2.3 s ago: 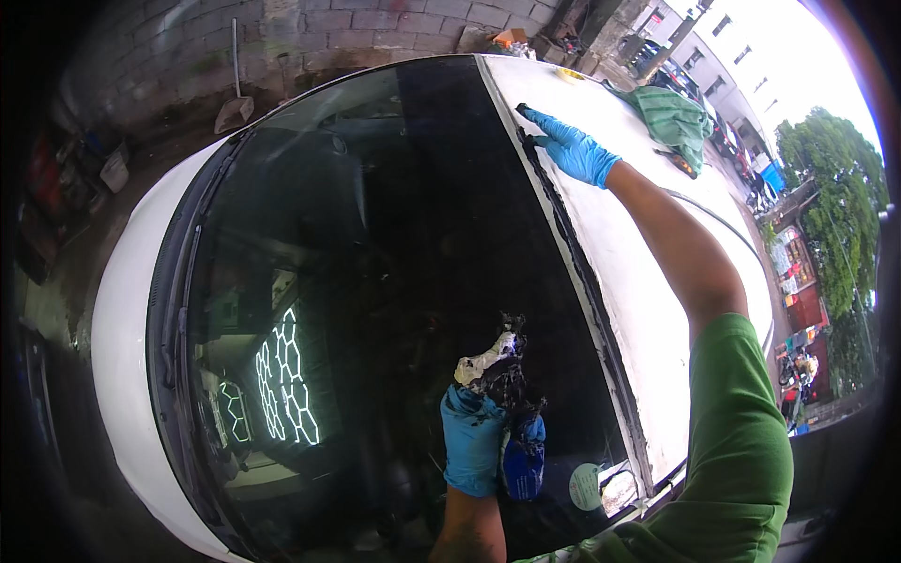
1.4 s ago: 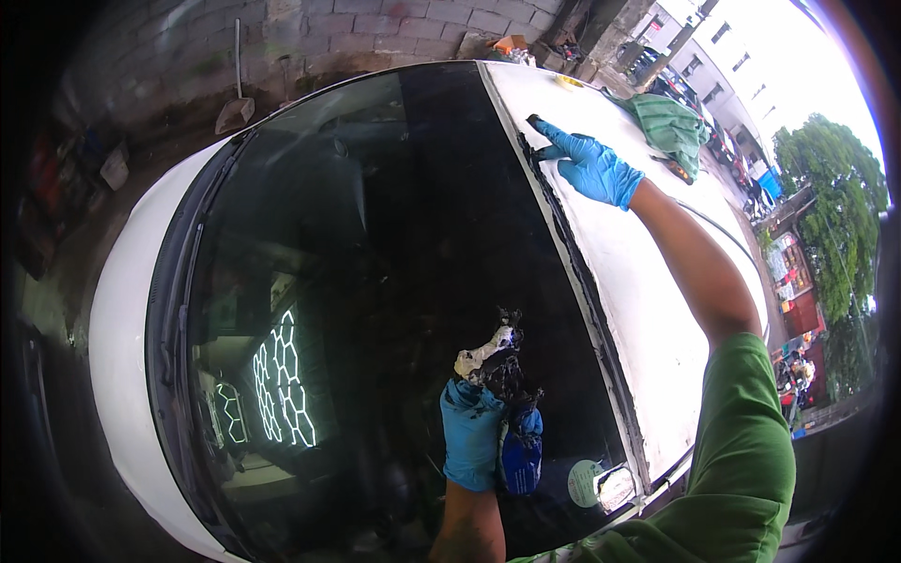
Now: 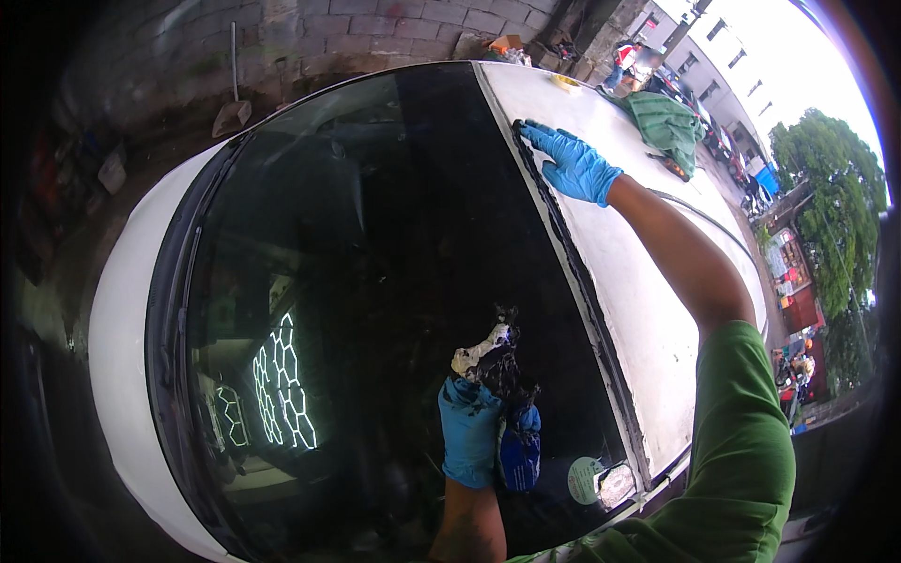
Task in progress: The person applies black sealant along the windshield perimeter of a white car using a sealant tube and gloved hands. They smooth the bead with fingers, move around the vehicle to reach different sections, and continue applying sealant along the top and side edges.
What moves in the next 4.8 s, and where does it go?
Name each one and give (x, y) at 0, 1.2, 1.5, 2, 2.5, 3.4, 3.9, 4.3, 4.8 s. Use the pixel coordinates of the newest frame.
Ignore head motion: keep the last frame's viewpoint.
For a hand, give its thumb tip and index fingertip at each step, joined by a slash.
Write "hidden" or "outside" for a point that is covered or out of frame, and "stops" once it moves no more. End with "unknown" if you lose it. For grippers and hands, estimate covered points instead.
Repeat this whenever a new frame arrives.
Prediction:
right hand: (546, 163)/(522, 126) (521, 147)/(501, 119) (535, 161)/(504, 129) (533, 167)/(520, 145) (537, 152)/(509, 119) (550, 175)/(521, 140) (547, 179)/(514, 145) (554, 176)/(520, 141) (568, 217)/(531, 178)

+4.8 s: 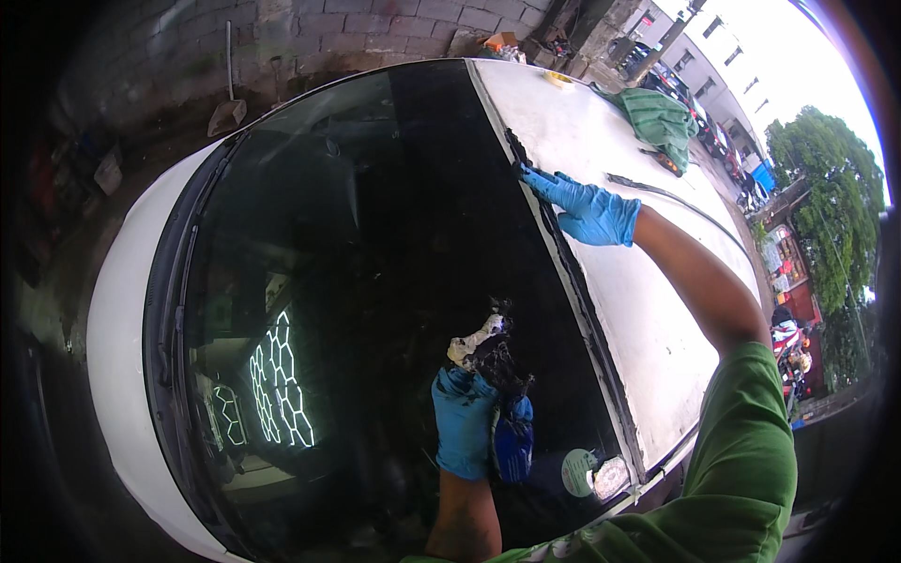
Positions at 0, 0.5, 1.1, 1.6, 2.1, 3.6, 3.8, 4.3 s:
blue foil sealant tube: (501, 391) (501, 389) (501, 389) (503, 391) (486, 389) (447, 366) (451, 372) (455, 363)
left hand: (495, 373)/(491, 356) (494, 374)/(492, 355) (491, 363)/(490, 361) (487, 368)/(502, 357) (438, 359)/(476, 345) (491, 358)/(485, 341) (489, 362)/(493, 366) (458, 354)/(479, 344)
right hand: (559, 212)/(521, 174) (594, 271)/(547, 223) (657, 304)/(613, 249) (649, 333)/(623, 269) (576, 366)/(570, 287) (575, 375)/(585, 275) (589, 361)/(601, 270) (605, 344)/(612, 264)

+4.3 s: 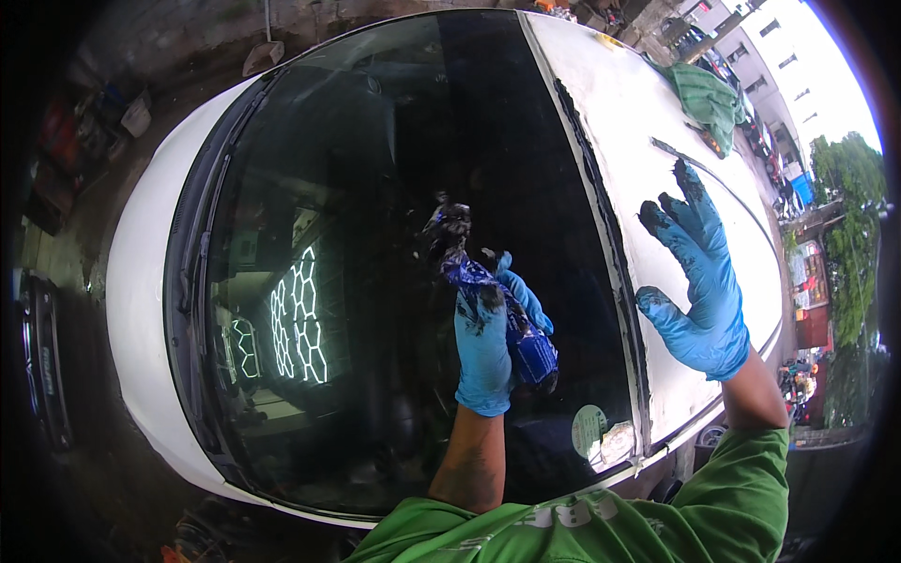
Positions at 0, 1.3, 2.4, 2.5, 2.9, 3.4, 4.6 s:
blue foil sealant tube: (487, 293) (490, 303) (544, 337) (541, 337) (545, 341) (550, 346) (540, 367)
left hand: (492, 283)/(514, 277) (492, 295)/(514, 326) (521, 325)/(563, 316) (521, 329)/(559, 316) (531, 334)/(561, 323) (523, 342)/(561, 335) (508, 380)/(529, 358)
right hand: (640, 293)/(655, 215) (656, 284)/(670, 213) (585, 343)/(556, 264) (581, 343)/(557, 266) (587, 360)/(560, 290) (615, 386)/(587, 316) (568, 61)/(567, 60)

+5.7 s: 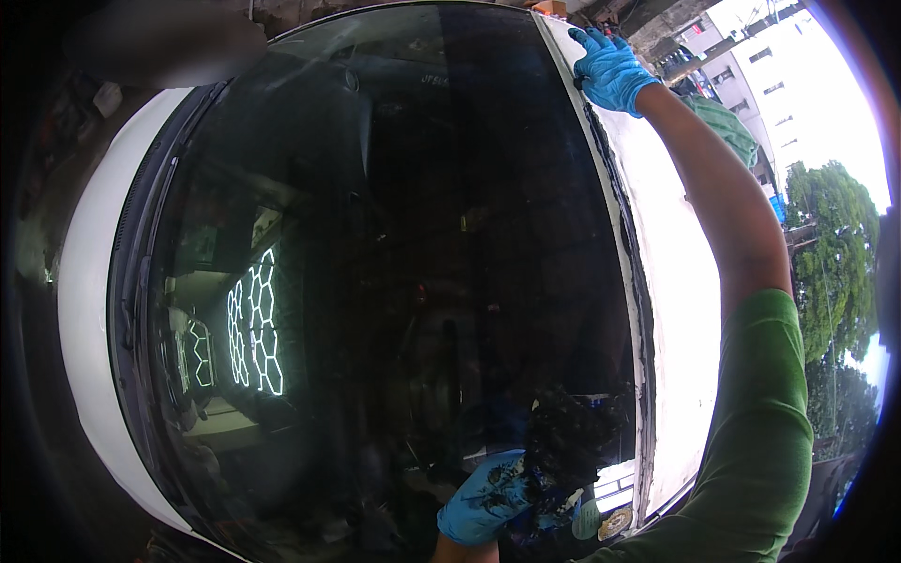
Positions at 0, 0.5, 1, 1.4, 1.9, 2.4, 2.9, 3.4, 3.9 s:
left hand: (517, 502)/(527, 459) (519, 498)/(525, 458) (514, 494)/(519, 454) (513, 494)/(516, 452) (509, 498)/(523, 450) (504, 498)/(519, 451) (499, 495)/(524, 450) (500, 504)/(518, 450) (515, 490)/(529, 449)
right hand: (585, 82)/(582, 74) (585, 86)/(583, 83) (594, 99)/(588, 96) (605, 92)/(603, 99) (616, 68)/(591, 66) (626, 91)/(609, 63) (606, 105)/(598, 74) (580, 87)/(582, 57) (606, 51)/(601, 44)

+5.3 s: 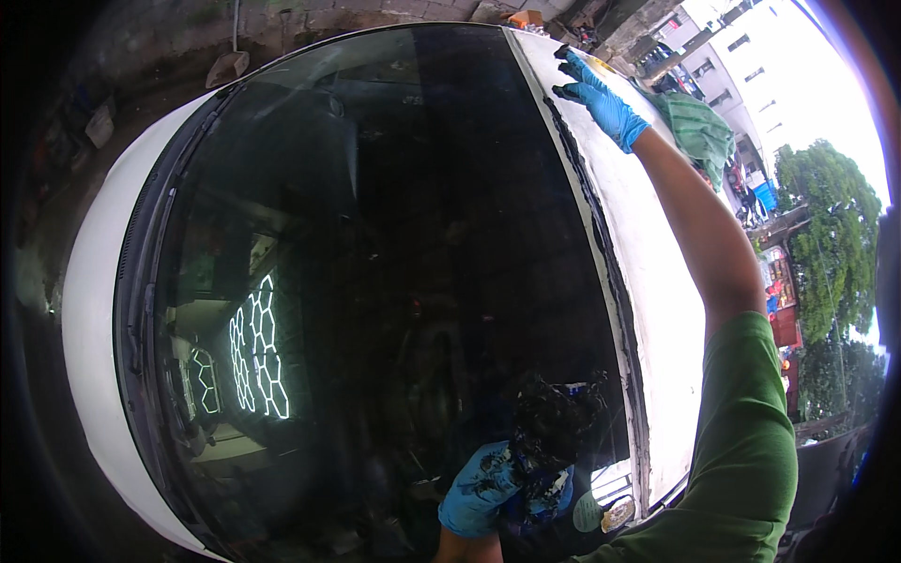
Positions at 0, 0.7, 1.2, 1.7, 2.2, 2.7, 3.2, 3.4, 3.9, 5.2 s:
blue foil sealant tube: (542, 459) (546, 462) (547, 460) (545, 456) (539, 450) (539, 450) (539, 450) (540, 448) (528, 448) (519, 451)
left hand: (501, 487)/(509, 446) (498, 497)/(509, 446) (503, 492)/(507, 446) (502, 487)/(511, 442) (504, 472)/(525, 441) (508, 464)/(537, 457) (504, 459)/(539, 467) (504, 457)/(539, 464) (484, 445)/(518, 479) (481, 465)/(501, 447)
right hand: (564, 85)/(558, 56) (550, 93)/(540, 59) (556, 100)/(544, 66) (566, 118)/(557, 79) (577, 143)/(566, 100) (604, 190)/(586, 131) (637, 229)/(616, 158) (693, 212)/(662, 154) (742, 300)/(729, 213) (555, 91)/(545, 67)

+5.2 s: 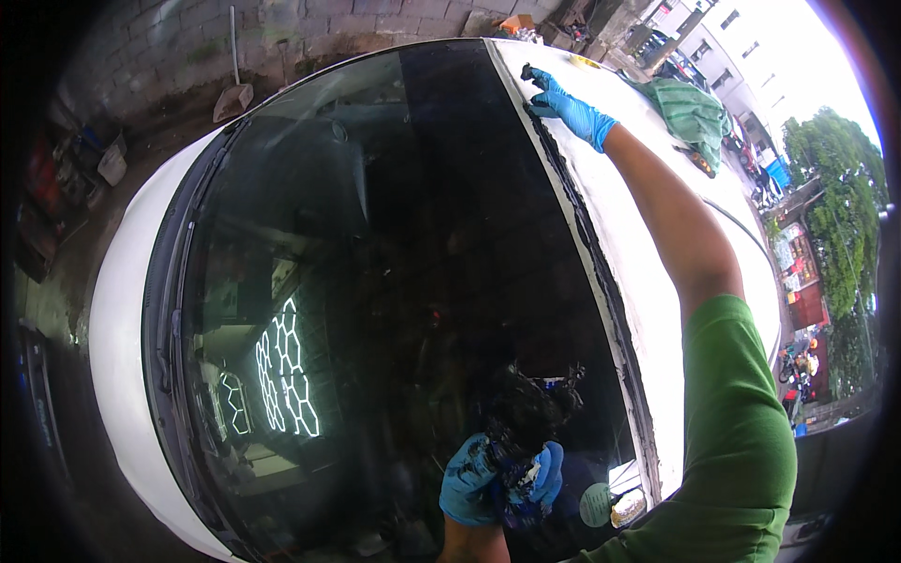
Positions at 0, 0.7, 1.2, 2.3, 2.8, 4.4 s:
left hand: (484, 461)/(504, 444) (479, 450)/(526, 457) (467, 449)/(513, 472) (468, 443)/(501, 475) stops
right hand: (534, 96)/(525, 74) (544, 119)/(532, 92) (554, 139)/(544, 104) (583, 199)/(568, 148) (595, 224)/(580, 170) (627, 351)/(610, 285)

